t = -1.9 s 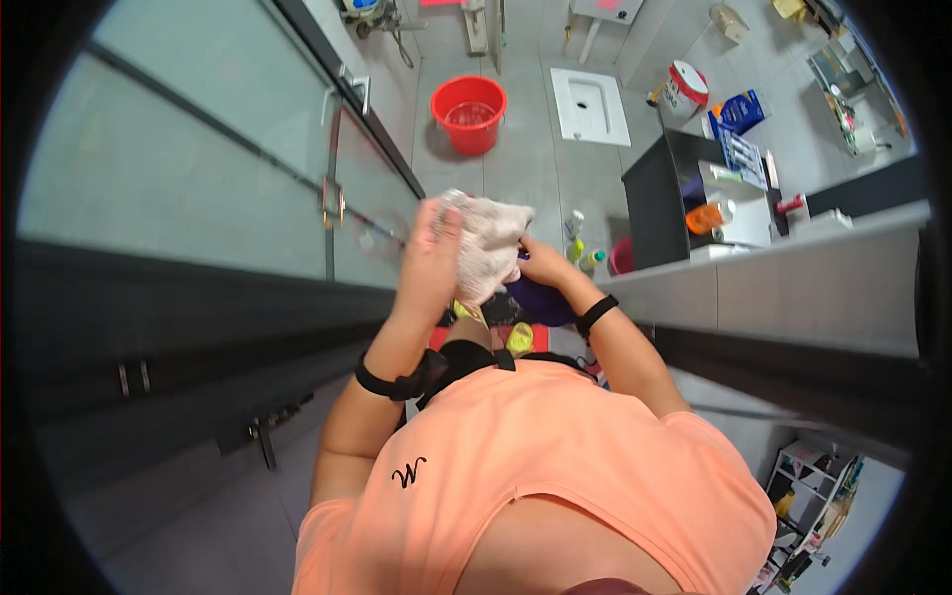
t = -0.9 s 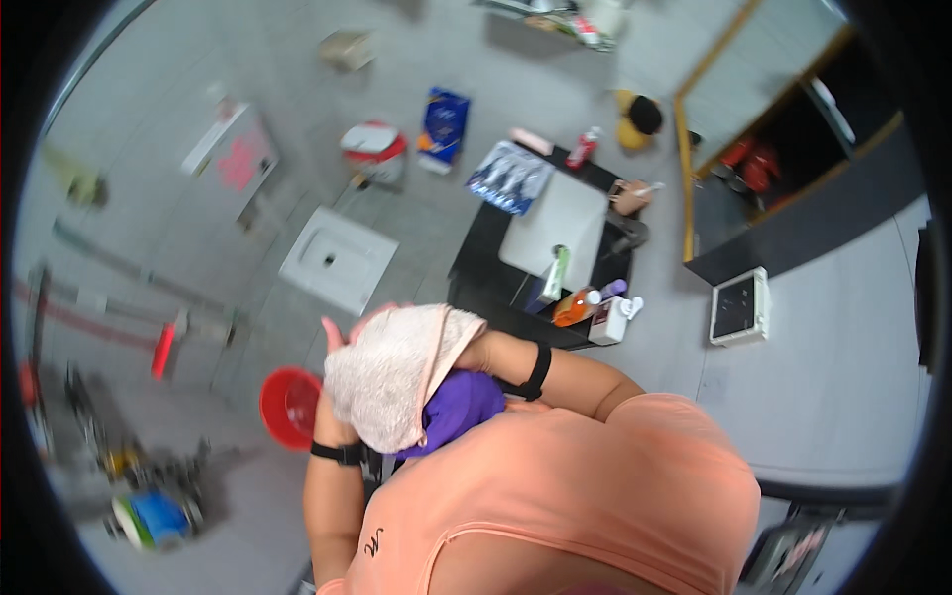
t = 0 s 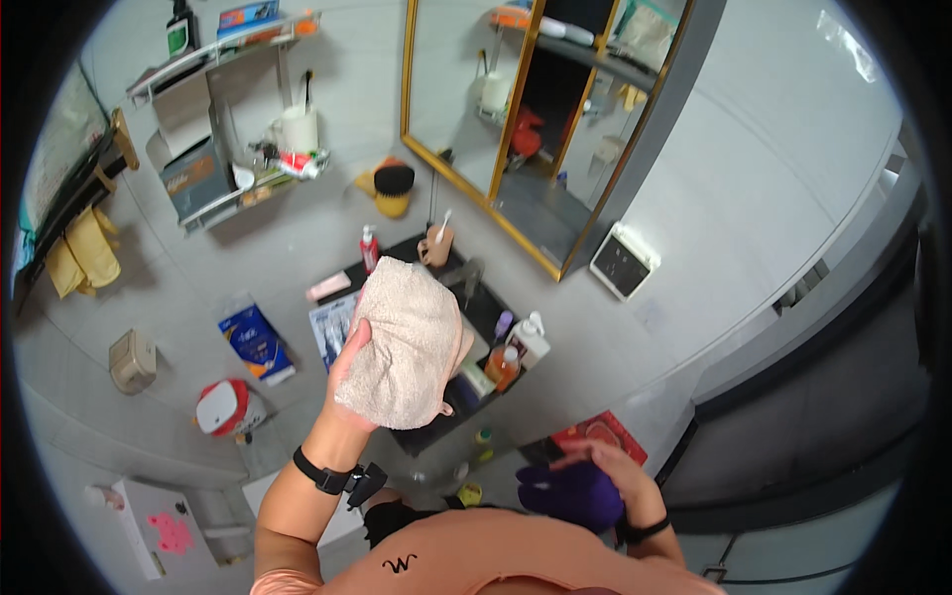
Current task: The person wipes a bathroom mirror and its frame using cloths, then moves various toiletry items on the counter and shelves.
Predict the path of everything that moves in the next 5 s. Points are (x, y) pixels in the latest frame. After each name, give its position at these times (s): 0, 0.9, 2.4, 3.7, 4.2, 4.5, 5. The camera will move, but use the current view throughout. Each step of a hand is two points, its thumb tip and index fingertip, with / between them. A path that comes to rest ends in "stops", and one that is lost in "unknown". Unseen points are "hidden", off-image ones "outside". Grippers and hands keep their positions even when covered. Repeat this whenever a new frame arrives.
beige cloth: (405, 342) outside (589, 40) outside (576, 236) (557, 276) (604, 386)
purple cloth: (570, 495) (561, 508) (551, 529) (602, 535) (598, 556) (575, 537) (473, 405)
left hand: (360, 312)/(396, 290) (681, 11)/outside (618, 57)/(640, 45) (669, 60)/(742, 32) (567, 271)/(591, 244) (552, 306)/(572, 292) (499, 400)/(514, 335)
right hand: (596, 447)/(563, 443) (555, 474)/(527, 455) (572, 494)/(541, 479) (622, 497)/(582, 486) (623, 522)/(584, 512) (610, 494)/(573, 477) (602, 382)/(599, 361)

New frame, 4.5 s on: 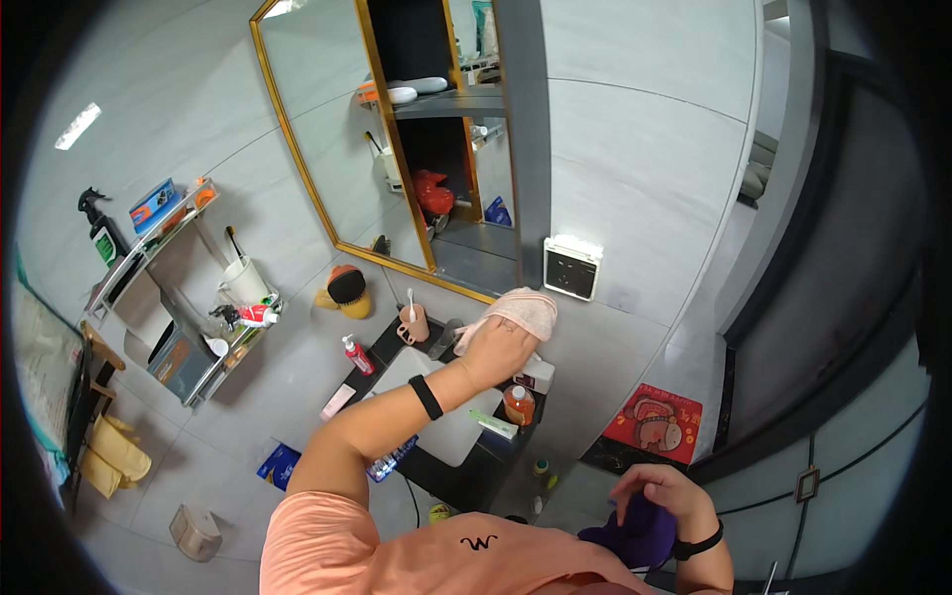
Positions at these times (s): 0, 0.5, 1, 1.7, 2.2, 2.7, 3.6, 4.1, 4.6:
beige cloth: (519, 315) (599, 395) (679, 439) (692, 475) (661, 435) (671, 462) (642, 456) (628, 444) (634, 442)
purple cloth: (637, 533) (491, 465) (375, 247) outside (486, 33) outside (502, 122) (432, 65) (459, 51)
left hand: (527, 343)/(539, 321) (504, 456)/(486, 402) (394, 235)/(346, 199) outside (528, 43)/outside outside (525, 81)/(531, 79) (410, 19)/(437, 2) (502, 89)/(531, 83)
right hand: (649, 484)/(613, 482) (594, 394)/(587, 374) (679, 440)/(684, 412) (701, 474)/(704, 450) (672, 433)/(671, 413) (684, 462)/(682, 435) (651, 462)/(653, 434) (633, 447)/(636, 420) (646, 438)/(645, 415)

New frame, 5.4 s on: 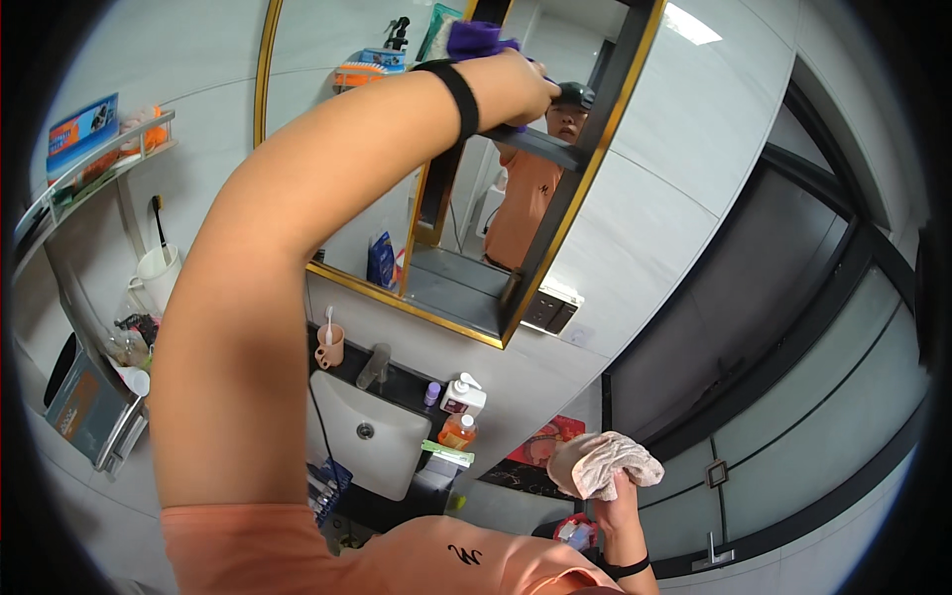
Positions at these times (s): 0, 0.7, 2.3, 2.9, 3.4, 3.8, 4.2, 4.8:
beige cloth: (602, 463) (602, 470) (642, 450) (652, 463) (633, 459) (623, 457) (624, 473) (571, 486)
purple cloth: (483, 42) (522, 139) (521, 103) (490, 60) (534, 33) (522, 103) (508, 115) (541, 427)
left hand: (524, 112)/(541, 103) (543, 117)/(561, 124) (577, 109)/(551, 82) (456, 31)/(424, 36) (593, 35)/(597, 11) (547, 106)/(566, 93) (544, 99)/(546, 102) (526, 407)/(551, 382)
right hand: (611, 465)/(606, 443) (614, 468)/(604, 446) (662, 445)/(637, 404) (674, 454)/(650, 415) (655, 456)/(632, 424) (644, 447)/(620, 418) (644, 462)/(617, 432) (559, 444)/(561, 411)

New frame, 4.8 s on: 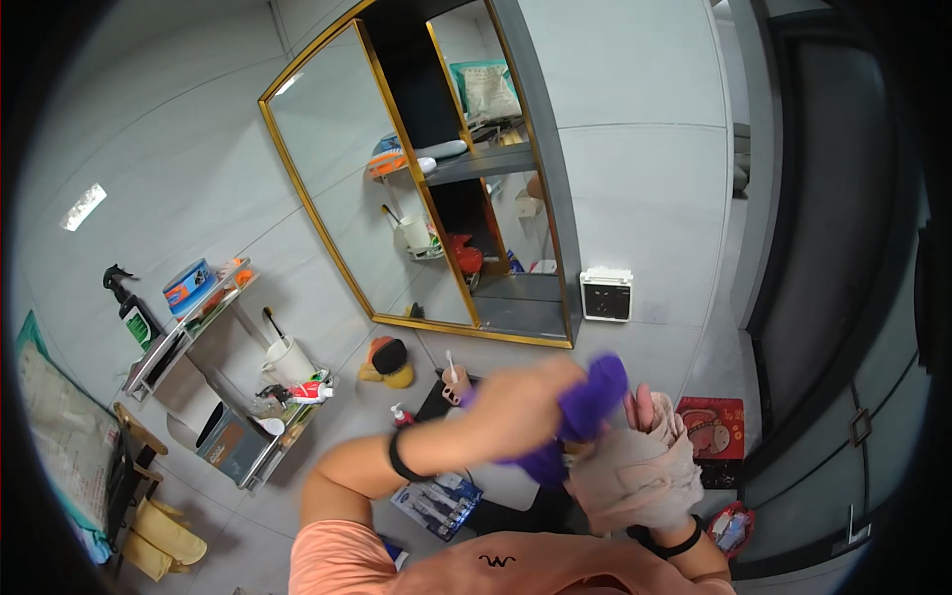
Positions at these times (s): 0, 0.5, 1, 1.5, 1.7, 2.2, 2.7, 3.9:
beige cloth: (637, 473) (613, 459) (383, 163) (367, 156) (404, 233) (432, 277) (454, 311) (456, 281)
purple cloth: (573, 412) (611, 523) (637, 490) (634, 485) (638, 480) (637, 492) (636, 498) (636, 505)
left hand: (553, 395)/(576, 367) (596, 484)/(639, 445) (374, 123)/(396, 89) (386, 102)/(396, 94) (414, 178)/(428, 161) (425, 241)/(441, 210) (451, 293)/(461, 266) (448, 292)/(460, 265)
right hand: (617, 429)/(621, 395) (574, 472)/(575, 430) (616, 474)/(627, 415) (612, 470)/(621, 417) (616, 469)/(626, 414) (617, 478)/(625, 425) (616, 487)/(622, 433) (617, 492)/(626, 437)

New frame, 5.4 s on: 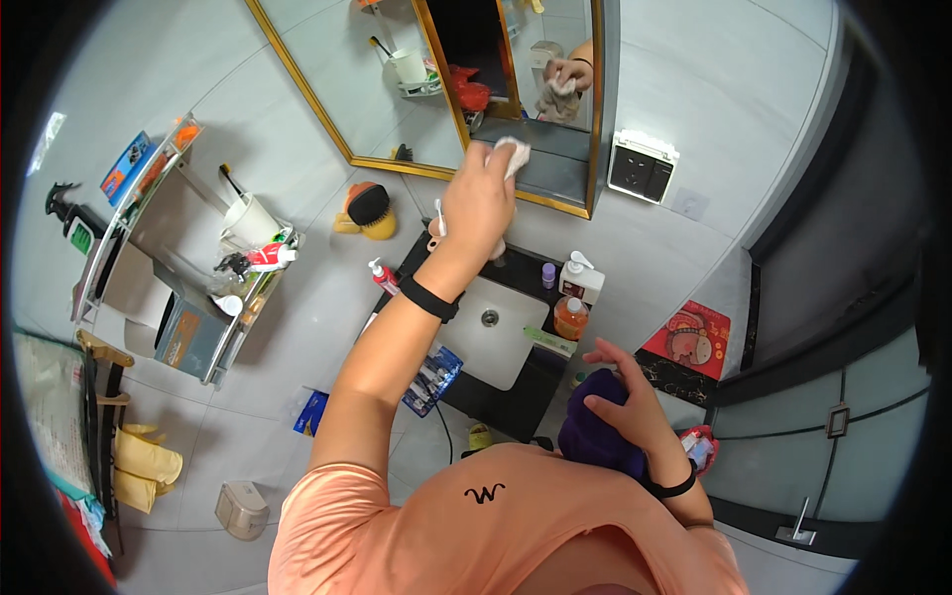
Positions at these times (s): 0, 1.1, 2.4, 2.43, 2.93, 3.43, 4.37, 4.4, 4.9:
beige cloth: (510, 158) (544, 198) (500, 279) (500, 284) (485, 318) (392, 325) (476, 361) (479, 363) (509, 378)
purple cloth: (598, 427) (594, 313) (586, 309) (584, 313) (575, 378) (563, 445) (538, 412) stops
left hand: (513, 169)/(518, 148) (571, 182)/(584, 160) (483, 249)/(502, 236) (481, 251)/(501, 237) (458, 286)/(486, 278) (373, 311)/(388, 299) (465, 336)/(492, 327) (470, 339)/(496, 329) (501, 342)/(529, 339)
right hand: (585, 402)/(598, 338) (589, 241)/(599, 220) (590, 233)/(589, 235) (590, 235)/(587, 235) (590, 305)/(582, 300) (553, 393)/(552, 385) (507, 346)/(511, 329) (511, 347)/(515, 331) (593, 342)/(594, 341)

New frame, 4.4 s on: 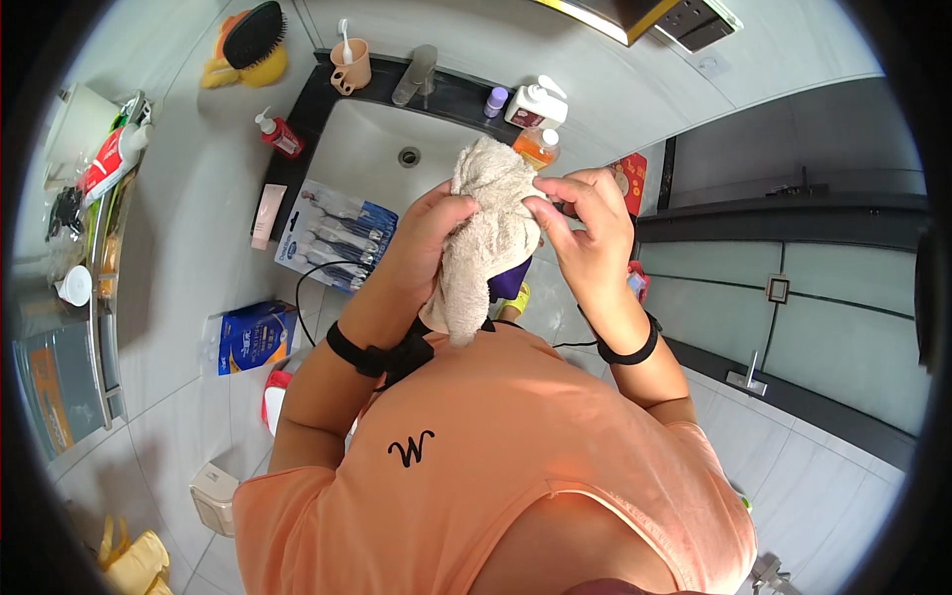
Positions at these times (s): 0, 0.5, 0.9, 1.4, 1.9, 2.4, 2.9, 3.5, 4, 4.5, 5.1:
beige cloth: (485, 231) (526, 245) (544, 245) (547, 238) (483, 227) (403, 219) (444, 266) (520, 292) (516, 302) (602, 266) (601, 209)
left hand: (469, 197)/(498, 178) (514, 197)/(540, 190) (535, 196)/(562, 194) (537, 182)/(565, 187) (426, 161)/(480, 174) (339, 148)/(407, 141) (443, 188)/(415, 192) (523, 212)/(478, 215) (521, 228)/(479, 226) (597, 240)/(588, 227) (554, 255)/(577, 187)
right hand: (532, 203)/(544, 183) (631, 197)/(629, 195) (599, 227)/(600, 223) (588, 221)/(588, 219) (674, 219)/(670, 218) (690, 242)/(689, 244) (640, 293)/(638, 299) (615, 297)/(616, 305) (620, 310)/(624, 314) (607, 300)/(605, 288) (584, 248)/(573, 202)

